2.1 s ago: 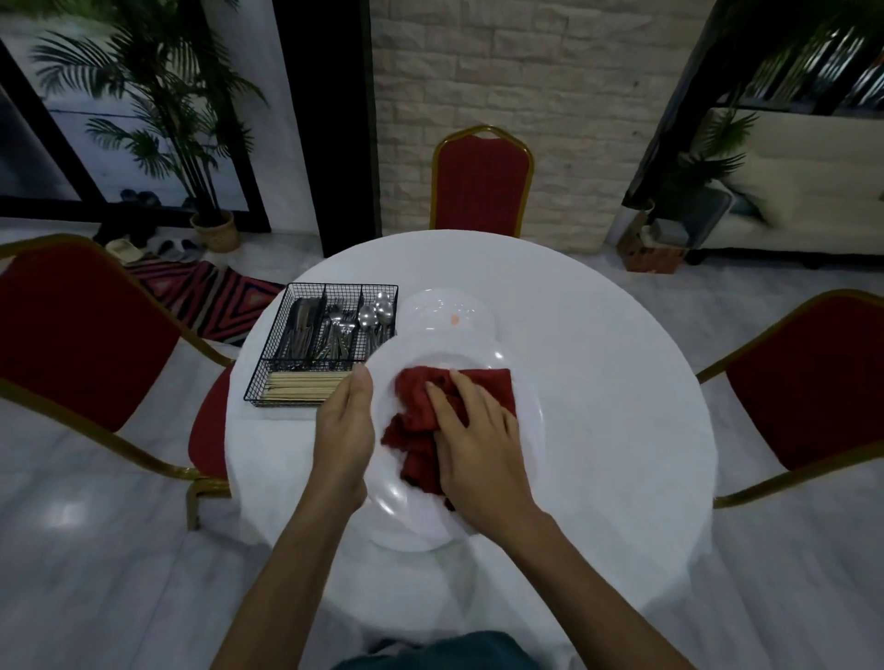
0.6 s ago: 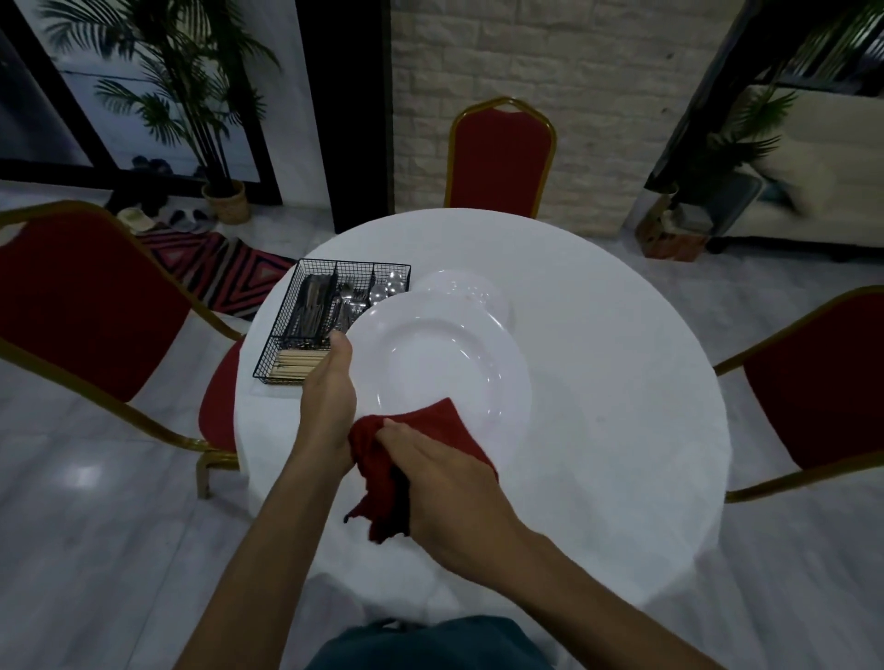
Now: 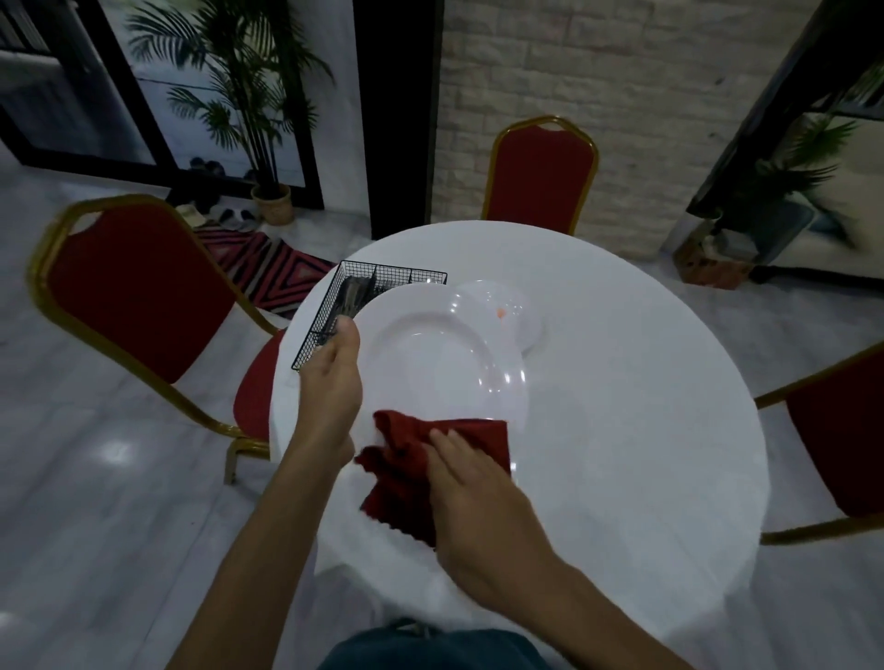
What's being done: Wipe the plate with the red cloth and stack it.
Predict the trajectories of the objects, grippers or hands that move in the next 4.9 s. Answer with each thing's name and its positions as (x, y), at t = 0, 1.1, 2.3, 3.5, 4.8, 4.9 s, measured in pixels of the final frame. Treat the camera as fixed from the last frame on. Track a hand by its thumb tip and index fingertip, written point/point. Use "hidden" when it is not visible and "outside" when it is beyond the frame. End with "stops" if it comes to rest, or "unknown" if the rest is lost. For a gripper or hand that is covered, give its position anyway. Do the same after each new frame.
white plate: (434, 380) (463, 402) (466, 375) (534, 448) (476, 400) (471, 397)
red cloth: (421, 463) (514, 414) (505, 425) (526, 416) (551, 413) (536, 414)
left hand: (345, 315)/(373, 322) (388, 321)/(415, 336) (389, 337)/(395, 336) (511, 384)/(529, 399) (409, 350)/(421, 353) (406, 362)/(418, 358)
right hand: (436, 510)/(425, 442) (547, 391)/(537, 417) (527, 403)/(508, 413) (552, 365)/(546, 358) (570, 416)/(560, 382) (563, 424)/(552, 388)

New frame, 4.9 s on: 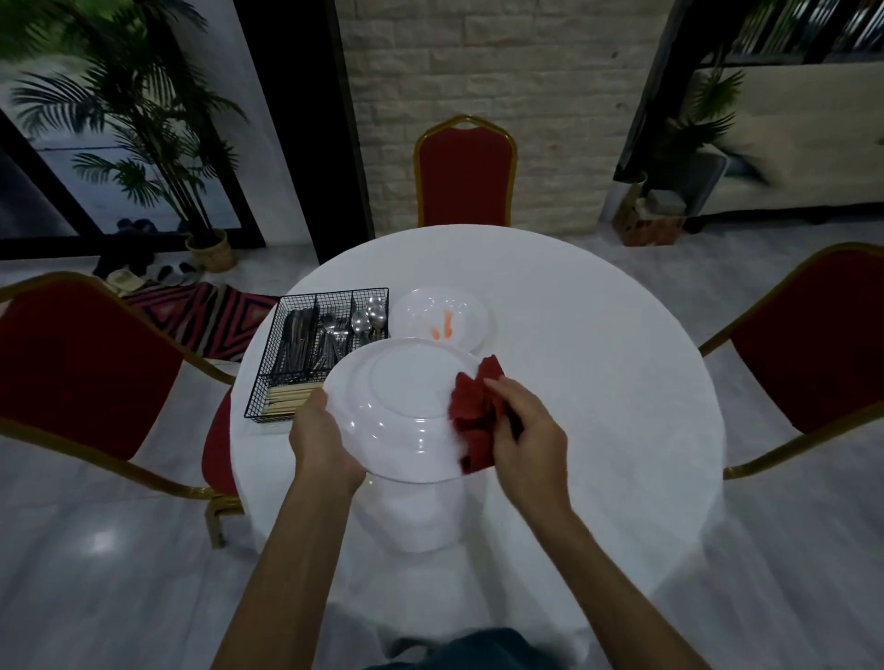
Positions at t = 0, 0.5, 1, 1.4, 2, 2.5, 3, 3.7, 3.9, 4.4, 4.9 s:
white plate: (410, 409) (442, 422) (416, 434) (427, 435) (480, 462) (443, 410) (409, 391) (390, 412) (398, 420) (378, 421) (408, 429)
red cloth: (477, 412) (454, 399) (430, 401) (443, 403) (501, 382) (535, 428) (549, 441) (399, 435) (400, 417) (448, 400) (421, 427)
left hand: (338, 390)/(349, 383) (373, 381)/(412, 384) (335, 391)/(361, 391) (341, 383)/(364, 380) (399, 384)/(410, 383) (359, 369)/(376, 375) (313, 379)/(330, 377) (308, 386)/(348, 385) (311, 368)/(370, 374) (273, 375)/(304, 380) (329, 387)/(375, 391)
right hand: (503, 415)/(486, 382) (404, 402)/(386, 379) (429, 399)/(422, 368) (450, 401)/(460, 360) (477, 352)/(505, 336) (542, 408)/(538, 395) (552, 378)/(561, 388) (388, 462)/(358, 418) (362, 442)/(340, 402) (457, 373)/(447, 360) (376, 455)/(354, 425)

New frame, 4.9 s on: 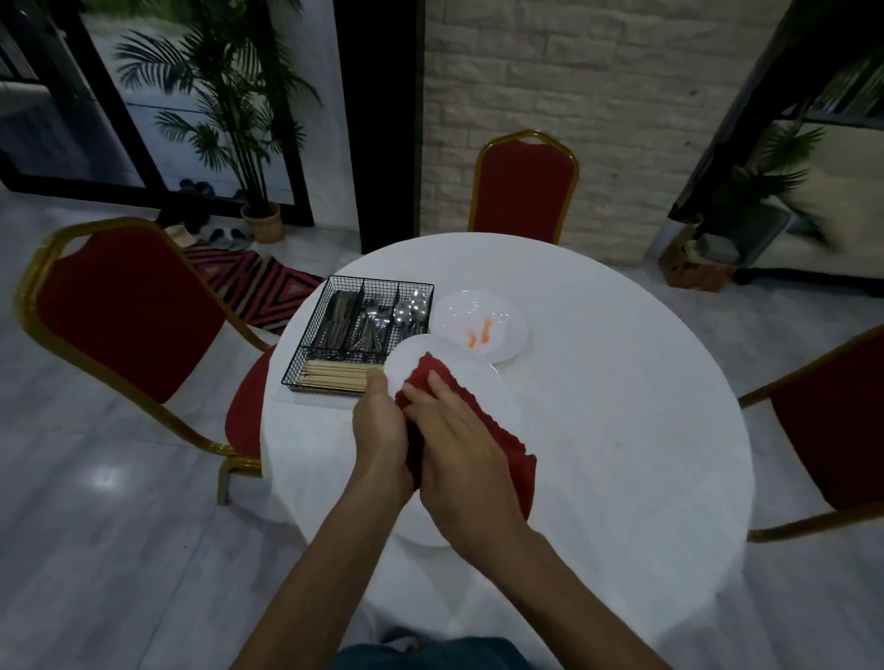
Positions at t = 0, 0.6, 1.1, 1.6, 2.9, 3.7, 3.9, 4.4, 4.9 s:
white plate: (453, 421) (453, 437) (472, 435) (471, 433) (480, 451) (481, 467) (462, 461) (473, 420) (489, 491)
red cloth: (467, 421) (534, 428) (524, 414) (486, 419) (481, 397) (482, 368) (514, 400) (543, 454) (535, 410)
left hand: (386, 367)/(428, 379) (383, 349)/(414, 365) (416, 383)/(404, 384) (429, 380)/(457, 396) (412, 382)/(438, 392) (440, 358)/(446, 379) (418, 350)/(431, 374) (412, 371)/(425, 364) (477, 366)/(484, 395)
right hand: (420, 440)/(403, 407) (512, 371)/(503, 397) (514, 372)/(511, 386) (495, 387)/(495, 410) (474, 399)/(487, 384) (469, 384)/(484, 359) (498, 378)/(508, 378) (538, 424)/(536, 427) (504, 406)/(534, 408)

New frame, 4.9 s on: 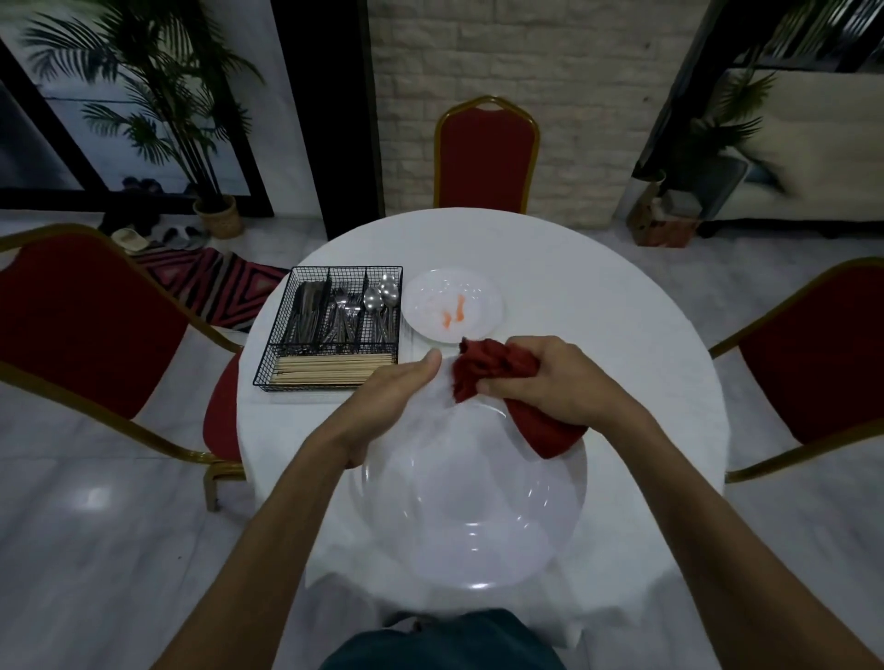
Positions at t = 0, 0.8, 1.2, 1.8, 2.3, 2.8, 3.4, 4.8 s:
white plate: (472, 472) (440, 345) (452, 402) (428, 455) (425, 461) (427, 460) (419, 485) (419, 485)
red cloth: (511, 387) (484, 442) (517, 446) (491, 476) (485, 497) (481, 501) (479, 474) (558, 443)
left hand: (447, 349)/(459, 377) (339, 330)/(356, 313) (380, 434)/(390, 429) (361, 476)/(360, 487) (355, 480)/(350, 491) (359, 482)/(353, 495) (405, 430)/(397, 439) (445, 343)/(441, 331)
right hand: (480, 386)/(510, 384) (484, 405)/(472, 419) (508, 422)/(509, 422) (477, 463)/(486, 482) (473, 482)/(475, 486) (468, 490)/(470, 483) (467, 457)/(484, 462) (559, 417)/(549, 429)

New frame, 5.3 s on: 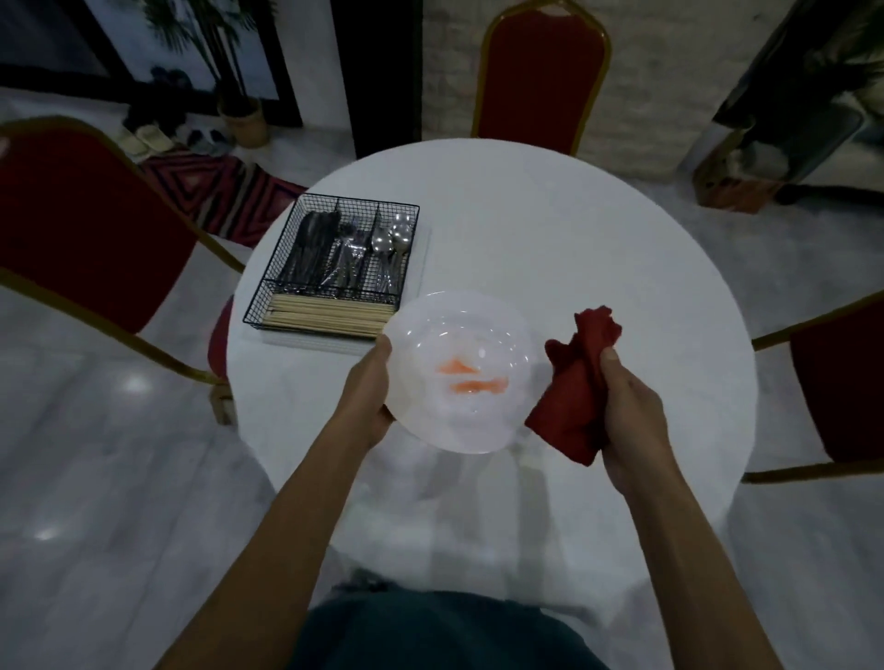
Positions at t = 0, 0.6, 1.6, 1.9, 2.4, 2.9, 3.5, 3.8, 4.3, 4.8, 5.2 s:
white plate: (461, 370) (454, 476) (412, 419) (400, 394) (410, 420) (429, 456) (397, 442) (422, 444) (385, 397) (381, 387) (371, 392)
red cloth: (576, 387) (437, 410) (465, 422) (406, 436) (487, 408) (434, 410) (409, 495) (436, 380) (365, 415) (388, 387) (399, 343)
left hand: (388, 337)/(405, 344) (367, 367)/(405, 385) (332, 332)/(362, 335) (329, 319)/(359, 327) (331, 328)/(360, 331) (348, 350)/(387, 357) (314, 344)/(349, 352) (332, 343)/(364, 349) (300, 303)/(341, 317) (305, 279)/(339, 292) (292, 284)/(324, 288)
right hand: (607, 349)/(573, 360) (418, 441)/(404, 410) (442, 469)/(457, 451) (354, 454)/(353, 432) (488, 411)/(485, 403) (429, 378)/(435, 359) (393, 476)/(393, 453) (429, 381)/(427, 362) (332, 465)/(323, 412) (376, 419)/(372, 370) (400, 380)/(407, 322)

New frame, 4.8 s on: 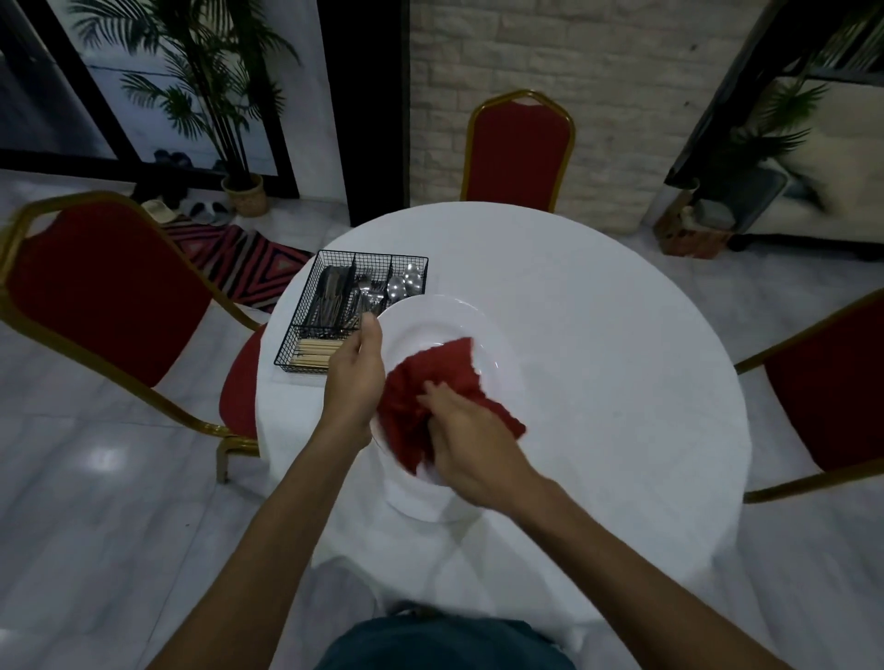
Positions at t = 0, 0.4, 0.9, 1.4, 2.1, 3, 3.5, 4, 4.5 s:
white plate: (445, 390) (439, 393) (446, 368) (431, 369) (487, 412) (457, 411) (469, 422) (441, 406) (424, 389)
red cloth: (435, 401) (443, 361) (409, 439) (455, 431) (463, 389) (456, 383) (435, 407) (404, 463) (437, 423)
left hand: (369, 307)/(387, 321) (360, 311)/(376, 317) (386, 291)/(410, 308) (368, 289)/(393, 296) (401, 327)/(433, 343) (372, 328)/(386, 339) (377, 348)/(406, 362) (354, 325)/(371, 342) (326, 312)/(343, 327)
right hand: (428, 429)/(418, 388) (450, 390)/(445, 345) (414, 478)/(395, 411) (459, 487)/(441, 427) (445, 414)/(429, 370) (453, 417)/(464, 377) (429, 445)/(424, 388) (421, 502)/(404, 447) (458, 462)/(450, 418)

